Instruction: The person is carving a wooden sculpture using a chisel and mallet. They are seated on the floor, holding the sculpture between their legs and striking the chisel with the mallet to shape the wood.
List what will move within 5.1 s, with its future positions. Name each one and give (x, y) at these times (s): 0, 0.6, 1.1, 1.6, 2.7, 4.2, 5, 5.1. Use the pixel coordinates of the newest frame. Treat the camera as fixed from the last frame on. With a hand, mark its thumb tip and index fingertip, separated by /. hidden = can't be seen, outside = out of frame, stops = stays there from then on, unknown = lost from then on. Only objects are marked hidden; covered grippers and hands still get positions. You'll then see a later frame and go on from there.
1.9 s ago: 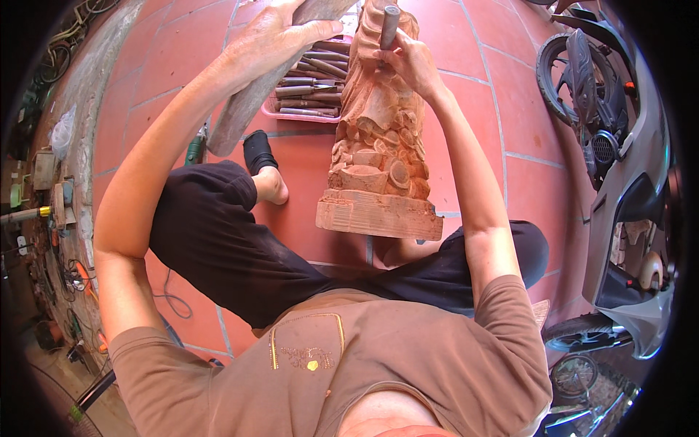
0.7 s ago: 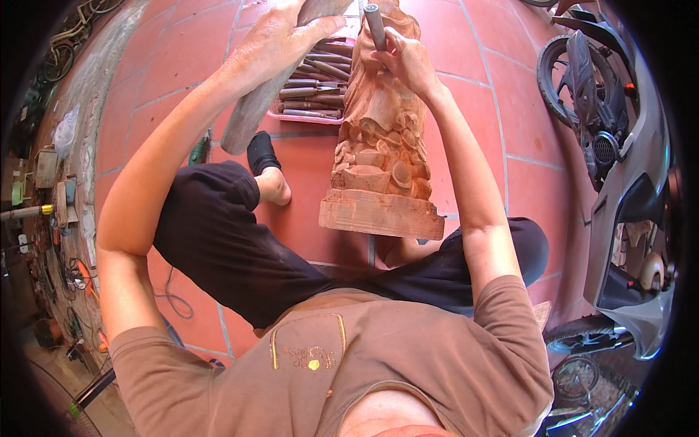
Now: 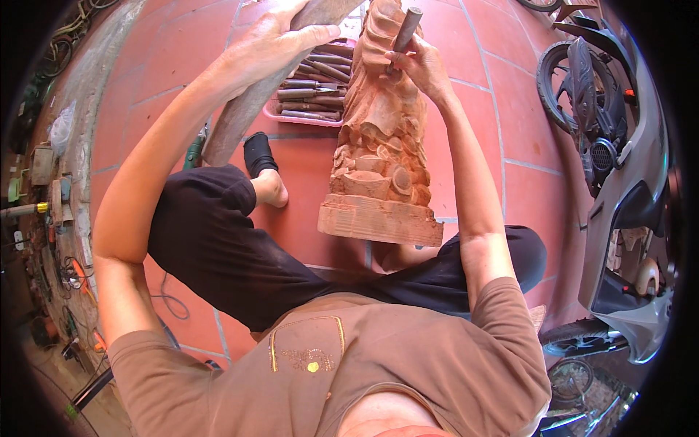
long flat wooden mallet: (271, 72) (265, 74) (277, 71) (277, 70) (269, 75) (284, 69) (307, 62) (296, 57)
wood-handled carving chisel: (402, 39) (398, 33) (373, 43) (377, 40) (382, 40) (362, 39) stops
left hand: (334, 33)/(331, 1) (329, 35)/outside (340, 43)/(332, 8) (332, 41)/(321, 21) (328, 38)/(327, 10) (325, 50)/(314, 32) (336, 70)/(311, 47) (327, 63)/(301, 42)
right hand: (387, 55)/(395, 47) (384, 49)/(393, 39) (370, 58)/(378, 46) (375, 57)/(380, 44) (377, 54)/(380, 44) (368, 60)/(370, 47) stops

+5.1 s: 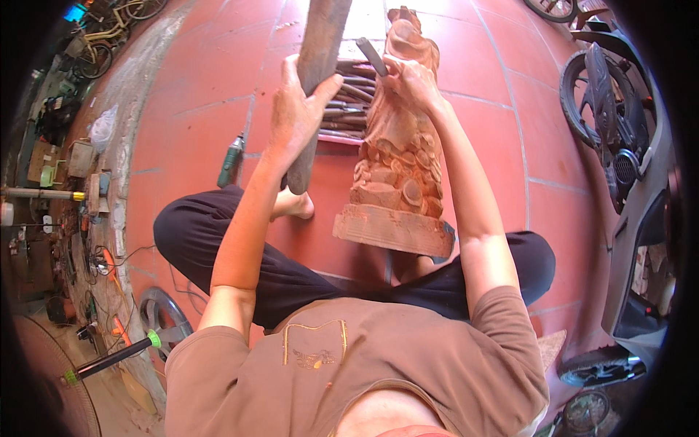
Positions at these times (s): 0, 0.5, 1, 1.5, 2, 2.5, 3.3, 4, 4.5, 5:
long flat wooden mallet: (312, 79) (321, 108) (300, 118) (313, 126) (318, 120) (316, 117) (317, 116) (324, 114) (329, 110) (340, 117)
wood-handled carving chisel: (377, 63) (379, 69) (400, 60) (403, 79) (408, 78) (409, 72) (394, 78) (391, 82) (388, 83) (386, 87)
left hand: (339, 83)/(317, 66) (345, 94)/(329, 75) (326, 98)/(316, 87) (336, 115)/(325, 101) (343, 116)/(330, 100) (337, 113)/(326, 99) (342, 112)/(325, 90) (351, 114)/(328, 83) (355, 110)/(334, 84) (358, 115)/(334, 88)
right hand: (381, 80)/(383, 67) (381, 80)/(380, 67) (393, 82)/(388, 67) (395, 97)/(393, 87) (395, 93)/(400, 88) (398, 86)/(401, 76) (383, 93)/(385, 79) (381, 96)/(385, 83) (382, 98)/(381, 82) (380, 100)/(384, 87)

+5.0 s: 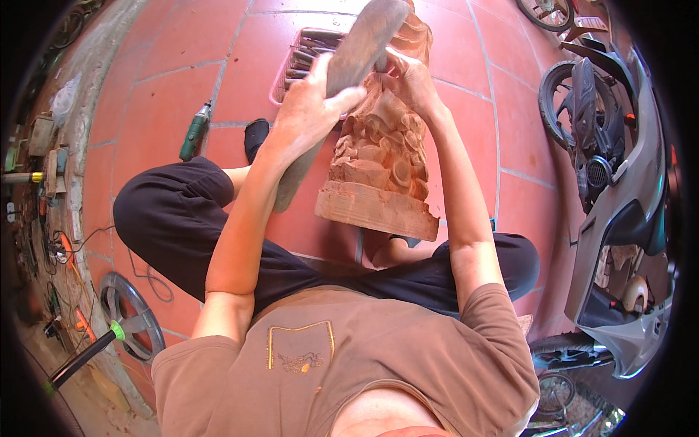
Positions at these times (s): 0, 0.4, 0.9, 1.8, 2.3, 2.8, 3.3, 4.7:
long flat wooden mallet: (337, 87) (323, 86) (326, 85) (331, 88) (311, 89) (307, 88) (299, 94) (357, 48)
wood-handled carving chisel: (381, 63) (388, 64) (386, 62) (380, 67) (410, 48) (415, 63) (457, 57) (443, 89)
left hand: (359, 88)/(333, 56) (350, 85)/(331, 59) (352, 91)/(333, 61) (355, 96)/(331, 64) (344, 85)/(326, 61) (342, 82)/(326, 59) (326, 88)/(318, 77) (387, 59)/(384, 37)
right hand: (373, 76)/(379, 63) (377, 72)/(383, 59) (375, 76)/(380, 61) (371, 81)/(377, 68) (393, 59)/(396, 52) (399, 74)/(399, 68) (447, 68)/(439, 47) (430, 83)/(437, 83)

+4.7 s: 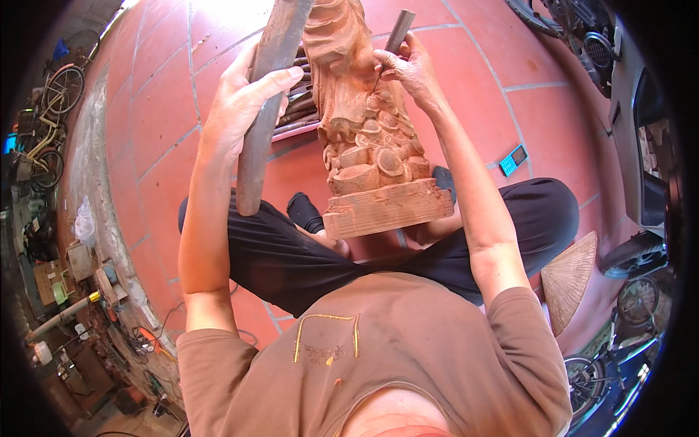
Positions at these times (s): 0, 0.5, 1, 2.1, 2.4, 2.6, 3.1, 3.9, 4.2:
long flat wooden mallet: (268, 76) (281, 71) (308, 58) (311, 63) (310, 64) (318, 63) (270, 87) (345, 134) (334, 131)
wood-handled carving chisel: (392, 46) (382, 46) (370, 48) (378, 47) (378, 46) (391, 43) (391, 75) (395, 142) (399, 135)
left hand: (298, 70)/(288, 46) (318, 64)/(304, 32) (337, 73)/(314, 14) (347, 73)/(323, 17) (345, 71)/(315, 10) (338, 76)/(318, 16) (307, 85)/(296, 31) (343, 160)/(370, 93) (355, 160)/(374, 64)
right hand: (375, 49)/(384, 43) (365, 58)/(372, 42) (357, 66)/(367, 47) (366, 60)/(374, 50) (365, 59)/(369, 40) (370, 51)/(373, 39) (372, 97)/(376, 72) (380, 142)/(387, 124) (379, 143)/(387, 129)

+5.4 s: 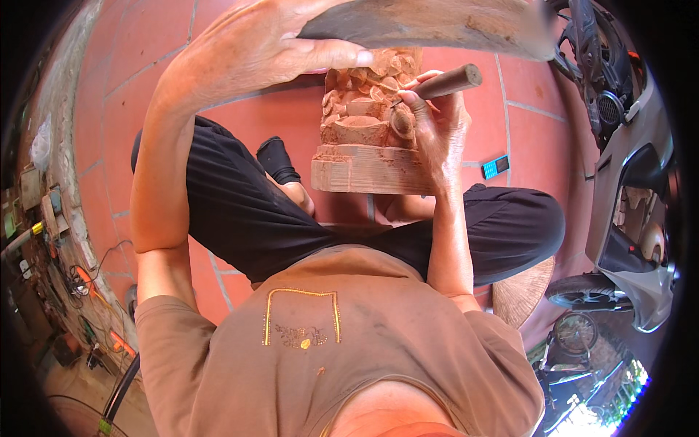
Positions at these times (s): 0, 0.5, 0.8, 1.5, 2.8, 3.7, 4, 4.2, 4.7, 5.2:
long flat wooden mallet: (366, 24) (383, 60) (387, 44) (366, 28) (366, 40) (400, 59) (406, 62) (372, 74) (372, 30) (359, 14)
wood-handled carving chisel: (435, 87) (414, 95) (422, 94) (441, 99) (442, 98) (436, 99) (437, 102) (428, 103) (436, 103) (448, 103)
left hand: (366, 67)/outside (394, 99)/(443, 13) (395, 89)/(447, 4) (372, 72)/outside (374, 75)/outside (405, 102)/(469, 21) (412, 103)/(488, 43) (379, 96)/(446, 46) (382, 73)/outside (358, 55)/outside
right hand: (402, 95)/(418, 77) (391, 99)/(403, 84) (393, 101)/(406, 86) (412, 97)/(427, 85) (410, 97)/(426, 84) (403, 99)/(417, 90) (404, 99)/(418, 91) (409, 100)/(423, 91) (403, 102)/(418, 91) (413, 98)/(427, 88)

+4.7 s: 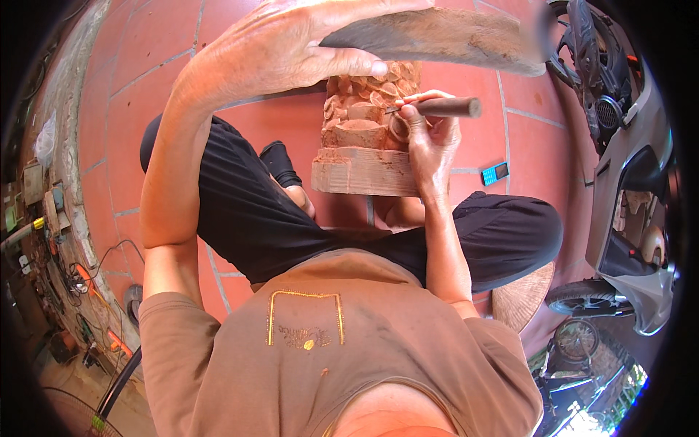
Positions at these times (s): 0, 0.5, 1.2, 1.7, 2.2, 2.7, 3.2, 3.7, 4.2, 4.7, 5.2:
long flat wooden mallet: (371, 35) (359, 20) (363, 29) (384, 59) (379, 80) (365, 48) (384, 80) (371, 80) (354, 47) (367, 83) (352, 64)
wood-handled carving chisel: (435, 107) (445, 107) (429, 106) (418, 106) (413, 109) (430, 107) (424, 110) (418, 113) (427, 104) (409, 113) (418, 111)
left hand: (380, 76)/outside (358, 59)/outside (371, 72)/outside (381, 91)/(448, 28) (362, 99)/(422, 52) (373, 91)/(430, 5) (395, 109)/(463, 33) (361, 95)/(428, 48) (362, 88)/outside (373, 112)/(441, 38) (357, 96)/(416, 22)
right hand: (403, 107)/(417, 95) (412, 102)/(425, 92) (396, 108)/(409, 95) (388, 110)/(398, 96) (390, 112)/(399, 98) (398, 108)/(410, 97) (392, 111)/(404, 99) (390, 115)/(400, 104) (397, 106)/(409, 94) (387, 111)/(396, 101) (386, 115)/(396, 104)

